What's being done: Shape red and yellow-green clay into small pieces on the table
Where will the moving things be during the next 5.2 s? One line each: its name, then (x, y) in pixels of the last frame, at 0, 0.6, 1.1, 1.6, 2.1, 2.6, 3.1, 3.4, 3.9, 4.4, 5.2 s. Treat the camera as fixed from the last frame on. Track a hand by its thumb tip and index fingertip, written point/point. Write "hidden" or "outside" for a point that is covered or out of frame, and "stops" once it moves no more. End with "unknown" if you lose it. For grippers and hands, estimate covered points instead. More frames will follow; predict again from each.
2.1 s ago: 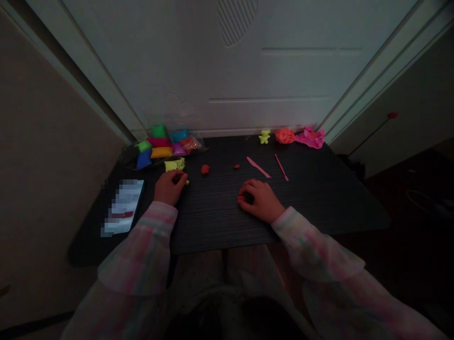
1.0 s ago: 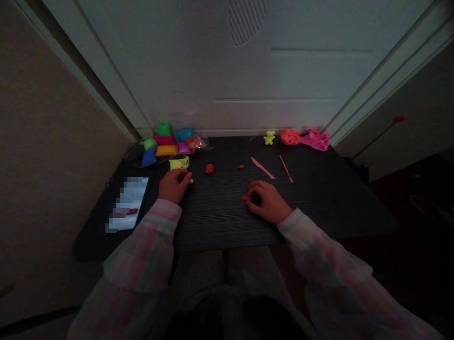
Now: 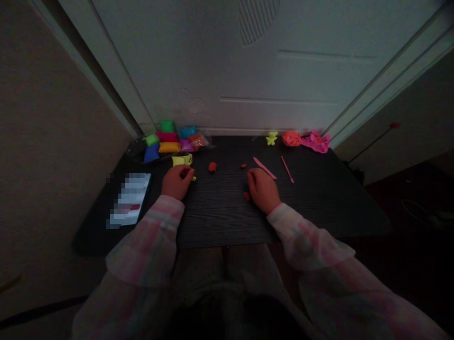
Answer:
red clay strip: (247, 195) (247, 195) (247, 195) (243, 192) (239, 189) (241, 193) (240, 190) (239, 189) (238, 186) stops
left hand: (193, 171)/(192, 171) (195, 172)/(194, 172) (193, 171)/(193, 172) (206, 177)/(207, 177) (239, 190)/(238, 182) (239, 195)/(239, 191) (240, 195)/(240, 191) (238, 192)/(238, 191) (237, 189)/(238, 188) (235, 187)/(233, 185) (236, 187)/(235, 184)
right hand: (250, 176)/(246, 176) (238, 178)/(240, 173) (246, 170)/(247, 174) (247, 194)/(251, 192) (240, 190)/(238, 186) (242, 197)/(242, 193) (242, 193)/(240, 193) (241, 192)/(239, 191) (241, 190)/(238, 187) stops

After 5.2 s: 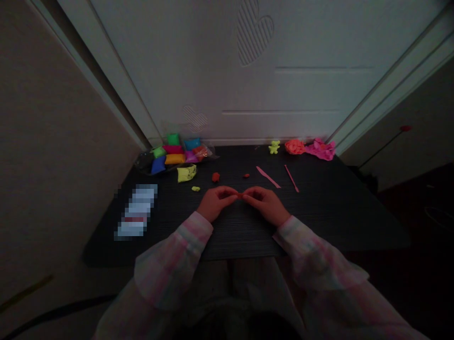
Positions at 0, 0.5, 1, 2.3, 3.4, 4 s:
left hand: (239, 198)/(238, 194) (238, 197)/(236, 192) (238, 197)/(236, 192) (239, 198)/(236, 196) (234, 205)/(245, 198) (240, 218)/(244, 201)
right hand: (243, 197)/(242, 197) (243, 199)/(242, 196) (245, 197)/(244, 194) (244, 197)/(243, 194) (255, 204)/(248, 194) (251, 213)/(244, 200)

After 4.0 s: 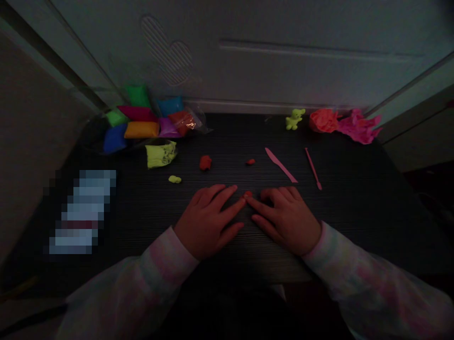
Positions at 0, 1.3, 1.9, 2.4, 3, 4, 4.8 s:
red clay strip: (247, 196) (246, 197) (243, 200) (243, 200) (244, 200) (241, 203) (240, 204)
left hand: (238, 226)/(246, 202) (233, 229)/(239, 210) (233, 225)/(241, 206) (233, 226)/(240, 208) (233, 226)/(242, 205) (226, 214)/(232, 206) (231, 179)/(236, 167)
right hand: (254, 218)/(244, 199) (250, 227)/(238, 201) (249, 222)/(243, 196) (252, 216)/(246, 190) (250, 222)/(243, 197) (247, 228)/(237, 203) (259, 172)/(254, 159)

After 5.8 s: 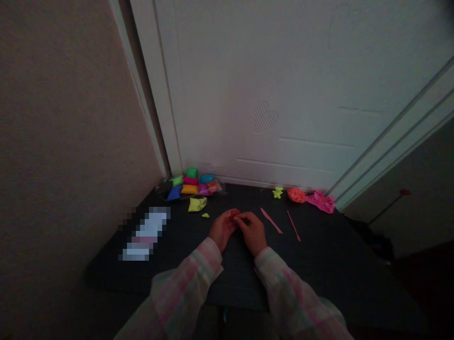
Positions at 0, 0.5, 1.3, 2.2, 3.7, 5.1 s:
red clay strip: (239, 235) (237, 232) (226, 231) hidden hidden hidden
left hand: (231, 213)/(235, 211) (236, 208)/(236, 219) (223, 211)/(227, 207) (202, 264)/(210, 216) (215, 240)/(225, 221) unknown
right hand: (235, 218)/(235, 219) (251, 210)/(244, 204) (243, 216)/(240, 204) (188, 284)/(190, 224) (189, 321)/(190, 252) (196, 298)/(199, 242)

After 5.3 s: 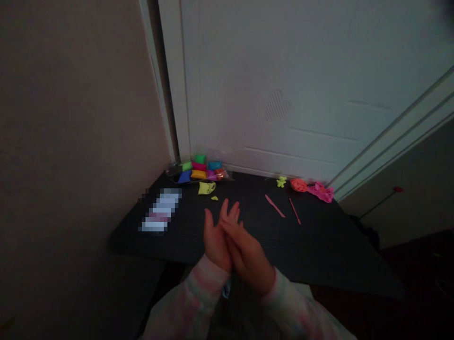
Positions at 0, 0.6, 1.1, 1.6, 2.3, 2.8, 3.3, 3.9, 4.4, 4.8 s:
left hand: (207, 208)/(226, 198) (219, 217)/(222, 211) (216, 217)/(220, 211) (215, 217)/(220, 211) (214, 218)/(219, 212) (212, 218)/(217, 213) (211, 217)/(217, 212) (212, 218)/(216, 212) (241, 202)/(242, 194) (235, 207)/(237, 196)
right hand: (232, 237)/(222, 217) (232, 196)/(242, 186) (232, 231)/(236, 213) (231, 235)/(232, 216) (231, 238)/(229, 219) (230, 209)/(233, 197) (229, 195)/(233, 186) (226, 202)/(229, 192) (242, 204)/(241, 193) (237, 200)/(241, 192)

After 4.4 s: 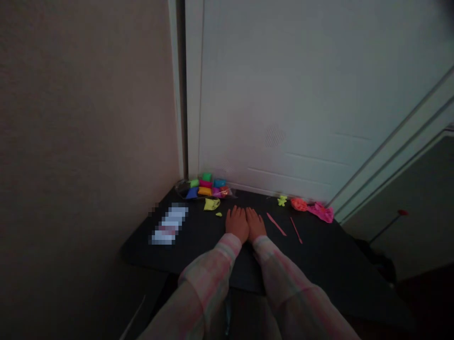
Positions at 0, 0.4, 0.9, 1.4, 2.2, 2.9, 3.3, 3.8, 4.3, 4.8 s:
left hand: (245, 216)/(246, 208) (240, 220)/(241, 210) (221, 224)/(222, 217) (222, 226)/(225, 222) (219, 228)/(221, 224) (217, 226)/(220, 222) (219, 227)/(220, 221) (244, 223)/(243, 215) (243, 217)/(242, 209) (243, 217)/(242, 210)
right hand: (245, 219)/(244, 208) (241, 215)/(244, 207) (237, 221)/(242, 212) (236, 235)/(238, 222) (232, 219)/(233, 206) (232, 217)/(238, 209) (236, 219)/(243, 211) (248, 222)/(250, 214) (248, 214)/(250, 208) (247, 214)/(250, 207)

